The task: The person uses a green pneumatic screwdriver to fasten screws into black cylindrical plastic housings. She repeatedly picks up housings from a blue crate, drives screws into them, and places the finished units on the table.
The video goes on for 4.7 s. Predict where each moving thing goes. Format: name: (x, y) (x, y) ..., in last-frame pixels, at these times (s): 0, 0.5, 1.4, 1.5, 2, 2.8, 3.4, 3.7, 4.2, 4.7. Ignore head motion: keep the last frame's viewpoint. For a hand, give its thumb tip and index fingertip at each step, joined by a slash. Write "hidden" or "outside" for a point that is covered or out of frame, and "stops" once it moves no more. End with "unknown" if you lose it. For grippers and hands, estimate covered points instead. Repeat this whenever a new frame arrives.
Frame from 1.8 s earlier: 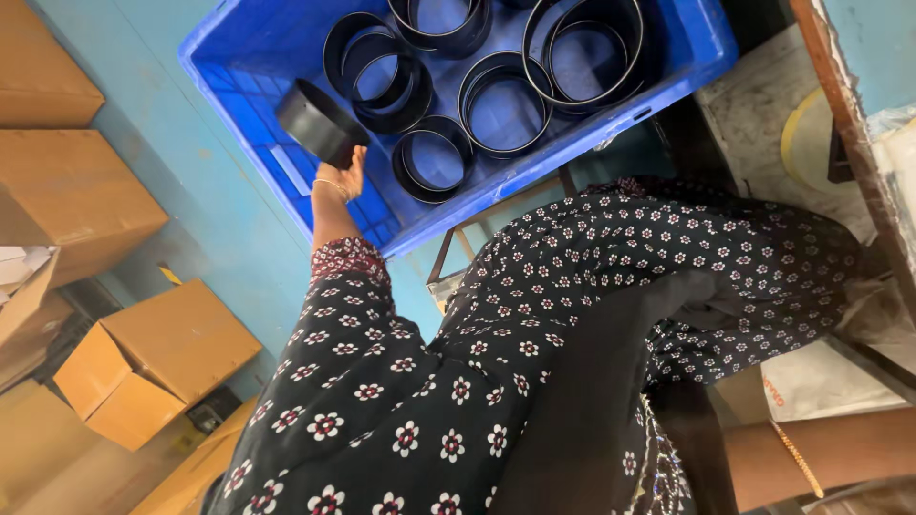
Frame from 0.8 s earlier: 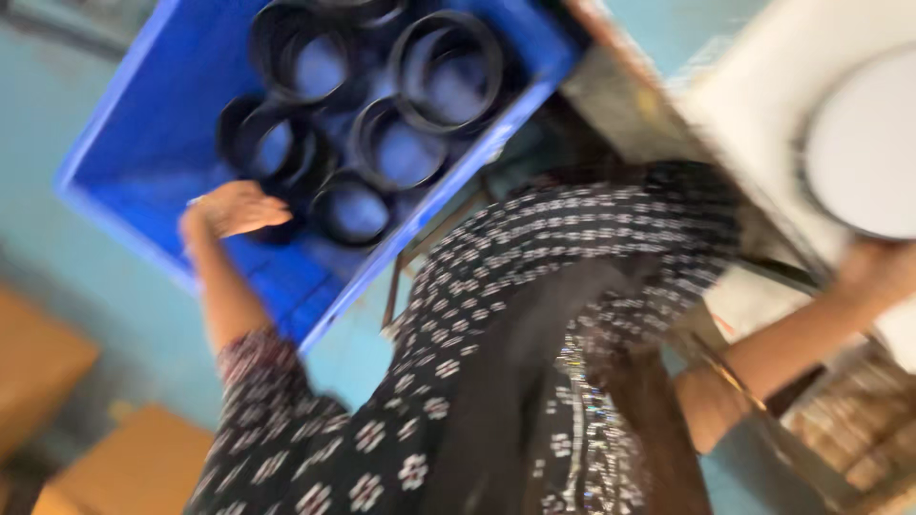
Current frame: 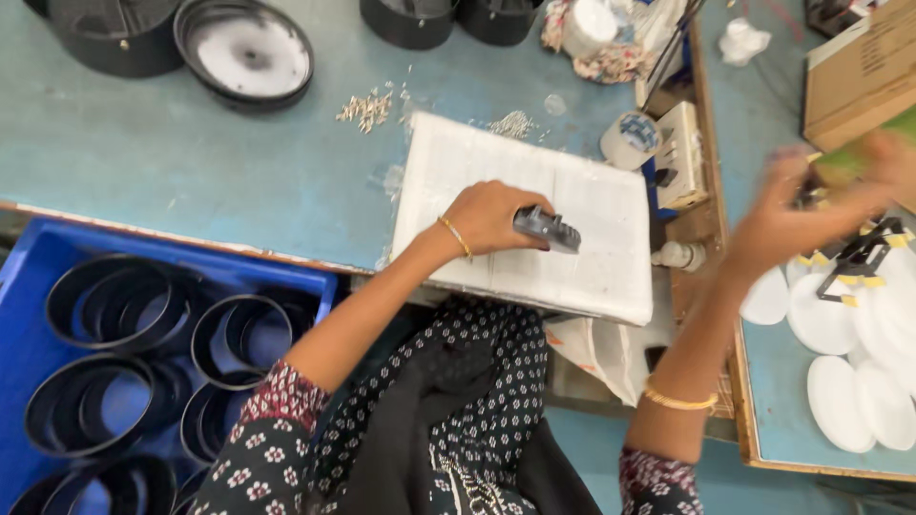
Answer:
round black base plate: (547, 227) (558, 226) (565, 222) (565, 221) (564, 221) (592, 230) (577, 232) (568, 230) (560, 226) (526, 209)
white diffuser disc: (545, 240) (559, 240) (568, 239) (569, 239) (566, 239) (594, 247) (581, 248) (572, 246) (565, 242) (538, 221)
green pneumatic screwdriver: (866, 154) (835, 108) (790, 121) (785, 124) (767, 127) (842, 168) (829, 98) (791, 67) outside outside
left hand: (545, 250)/(547, 219) (564, 245)/(555, 217) (568, 243)/(560, 217) (568, 243)/(559, 216) (566, 242)/(561, 218) (594, 251)/(585, 226) (581, 253)/(575, 224) (570, 253)/(566, 226) (560, 248)/(557, 223) (524, 222)/(516, 197)
right hand: (770, 166)/(840, 145) (807, 78)/(814, 81) (712, 110)/(720, 116) (709, 112)/(718, 115) (715, 111)/(725, 114) (751, 128)/(763, 129) (705, 114)/(715, 86) (620, 138)/(632, 125) (605, 118)/(599, 110) (594, 115)/(568, 108)

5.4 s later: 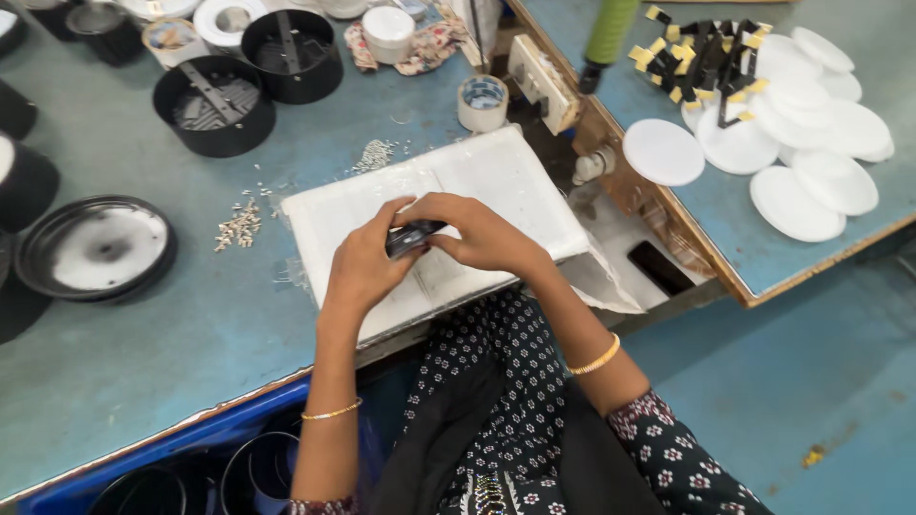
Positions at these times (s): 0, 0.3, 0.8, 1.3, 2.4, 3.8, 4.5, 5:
round black base plate: (414, 235) (406, 226) (421, 226) (444, 218) (439, 210) (432, 219) (388, 192) (381, 191)
white diffuser disc: (419, 245) (418, 234) (431, 236) (454, 224) (451, 217) (441, 225) (404, 205) (412, 220)
green pneumatic screwdriver: (611, 31) (611, 31) (517, 56) (455, 74) (466, 73) (504, 67) stops
left hand: (424, 250)/(405, 196) (418, 240)/(404, 210) (431, 242)/(417, 213) (458, 230)/(439, 211) (454, 224)/(436, 204) (441, 232)/(426, 217) (405, 189)/(372, 187) (388, 177)/(371, 192)
right hand: (429, 235)/(406, 207) (480, 33)/outside (425, 27)/(436, 15) (454, 73)/(472, 70) (447, 111)/(470, 99) (381, 117)/(372, 120) (436, 200)/(427, 188) (444, 212)/(444, 201)

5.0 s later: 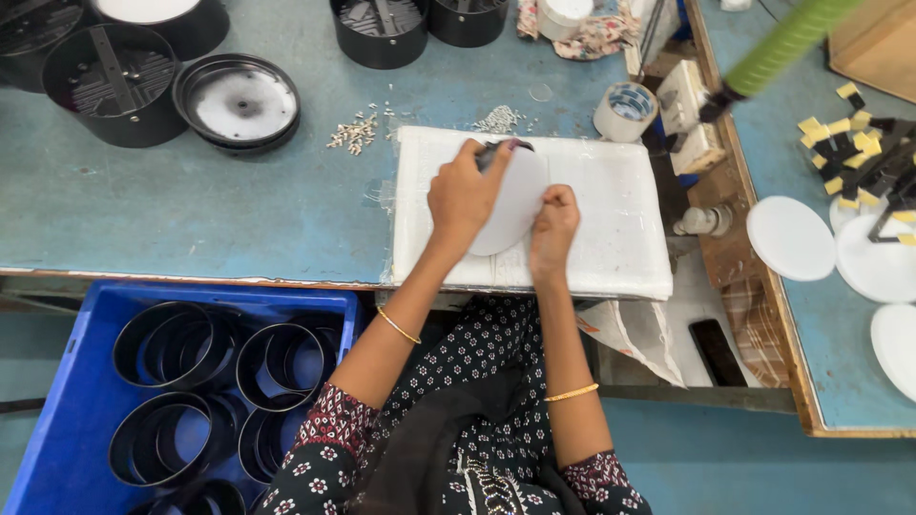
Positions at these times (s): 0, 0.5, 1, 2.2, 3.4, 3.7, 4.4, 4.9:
round black base plate: (494, 160) (442, 208) (452, 209) (494, 206) (233, 81) (261, 75) (233, 73) (255, 90)
white diffuser disc: (508, 200) (501, 199) (816, 320) hidden hidden hidden hidden hidden
left hand: (509, 150)/(482, 158) (397, 187)/(417, 177) (419, 191)/(431, 181) (454, 198)/(447, 189) (176, 62)/(187, 77) (202, 47)/(208, 68) (178, 58)/(184, 73) (196, 68)/(182, 74)
right hand: (540, 206)/(546, 195) (557, 212)/(562, 207) (883, 352)/(887, 349) (591, 236)/(581, 231) (553, 208)/(545, 205) (554, 205)/(547, 202) stops

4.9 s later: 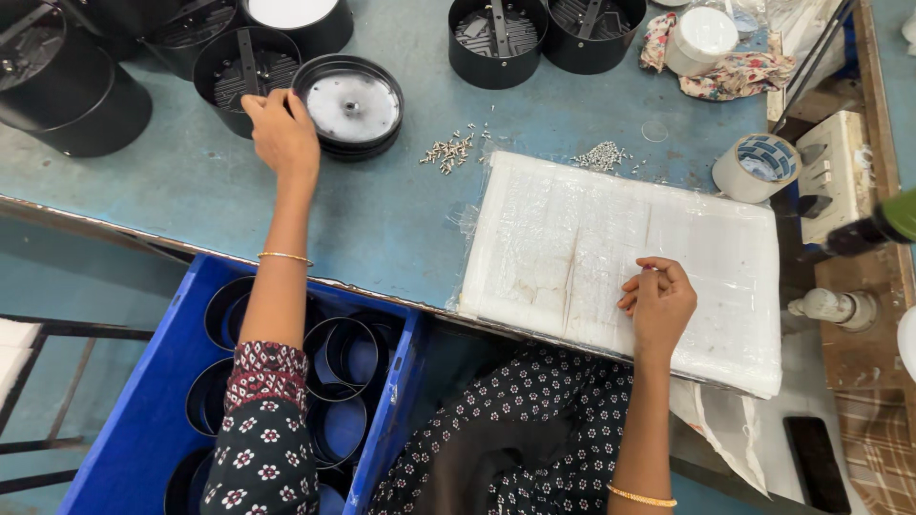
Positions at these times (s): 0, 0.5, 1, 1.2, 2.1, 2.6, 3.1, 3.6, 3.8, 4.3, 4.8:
round black base plate: (348, 102) (354, 85) (402, 23) stops
green pneumatic screwdriver: (880, 226) (880, 226) (880, 226) (880, 226) (880, 226) outside (884, 105) (893, 98) (915, 96) (913, 99) (880, 114)
stack of round black plates: (351, 129) (358, 107) (399, 45) stops
black cylindrical housing: (497, 40) (497, 40) (497, 40) (497, 40) (547, 196) (600, 293) (611, 292) (617, 287) (616, 282) (612, 286) (609, 299)
left hand: (293, 81)/(280, 85) (343, 94)/(322, 103) (414, 26)/(378, 56) (465, 14)/(403, 17) (550, 182)/(533, 176) (609, 232)/(601, 252) (627, 223)/(606, 257) (631, 217)/(611, 254) (630, 214)/(612, 249) (624, 220)/(615, 236) (651, 255)/(641, 242)
right hand: (647, 270)/(637, 263) (649, 269)/(639, 263) (651, 267)/(641, 259) (651, 264)/(642, 257) (779, 311)/(818, 314) outside (763, 119)/(786, 122) (765, 113)/(783, 121) (758, 119)/(774, 133) (751, 125)/(770, 133) (784, 114)/(795, 128)

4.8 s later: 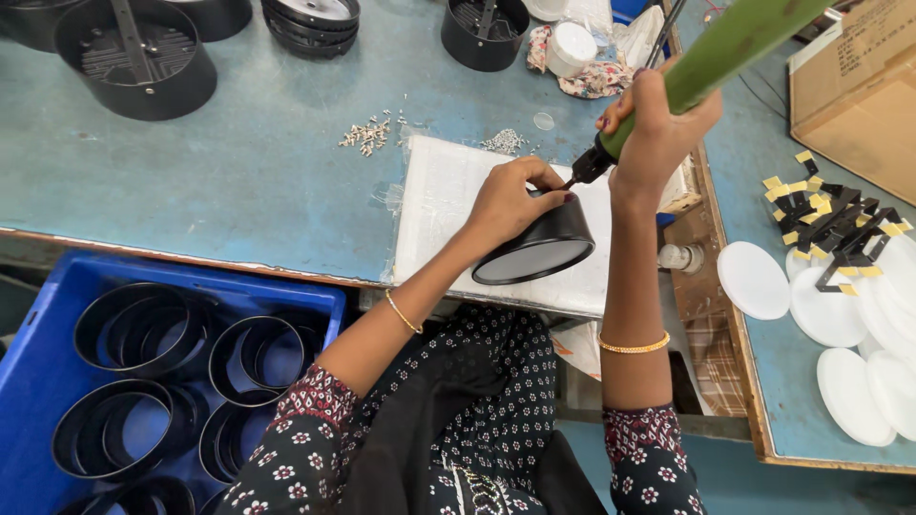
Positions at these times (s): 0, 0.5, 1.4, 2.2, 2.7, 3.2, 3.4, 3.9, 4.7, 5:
green pneumatic screwdriver: (701, 69) (637, 45) (661, 62) (734, 107) (689, 88) (691, 70) (690, 65) (692, 75) (628, 44) (637, 51)
left hand: (565, 195)/(556, 187) (489, 158)/(491, 155) (499, 284)/(483, 227) (520, 258)/(508, 203) (530, 256)/(521, 203) (527, 249)/(521, 197) (529, 247)/(523, 195) (547, 240)/(534, 189) (485, 163)/(487, 161) (398, 123)/(390, 113)
right hand: (649, 69)/(656, 79) (595, 52)/(612, 47) (620, 61)/(640, 49) (696, 77)/(705, 81) (622, 86)/(633, 93) (609, 92)/(624, 94) (604, 95)/(620, 94) (615, 87)/(629, 88) (577, 56)/(594, 53) (589, 58)/(607, 57)

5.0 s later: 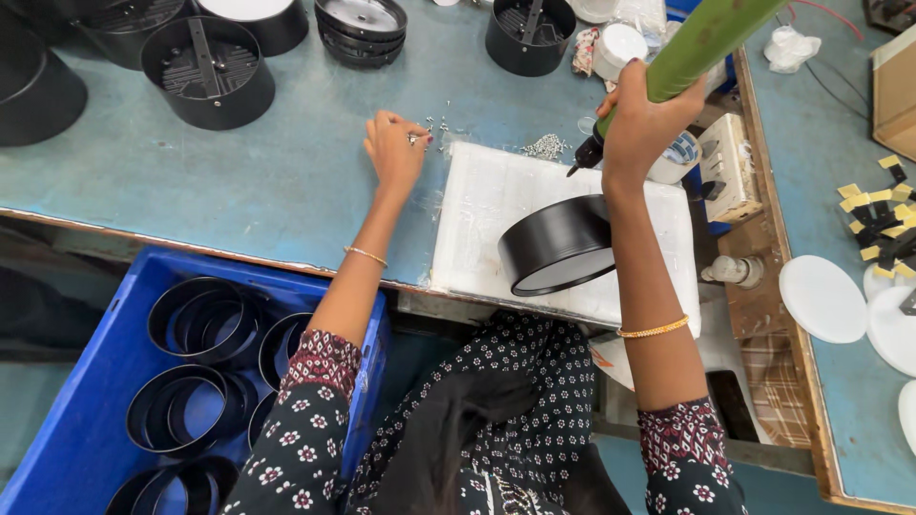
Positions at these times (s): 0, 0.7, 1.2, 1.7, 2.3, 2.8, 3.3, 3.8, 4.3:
green pneumatic screwdriver: (687, 54) (750, 101) (796, 96) stops
black cylindrical housing: (560, 246) (557, 239) (538, 240) (531, 242) (533, 237) (543, 241) stops
flat black metal bracket: hidden (560, 228) (527, 219) (650, 205) outside outside stops
left hand: (436, 131)/(429, 121) (553, 293)/(551, 269) (529, 265)/(527, 248) (515, 261)/(523, 238) (521, 253)/(532, 237) (555, 254)/(564, 226) outside unknown
right hand: (635, 62)/(655, 61) (706, 93)/(734, 85) (541, 232)/(550, 228) (659, 258)/(648, 275) outside (811, 272)/(800, 266) (591, 271)/(590, 266) (580, 288)/(610, 254) (524, 311)/(549, 288)

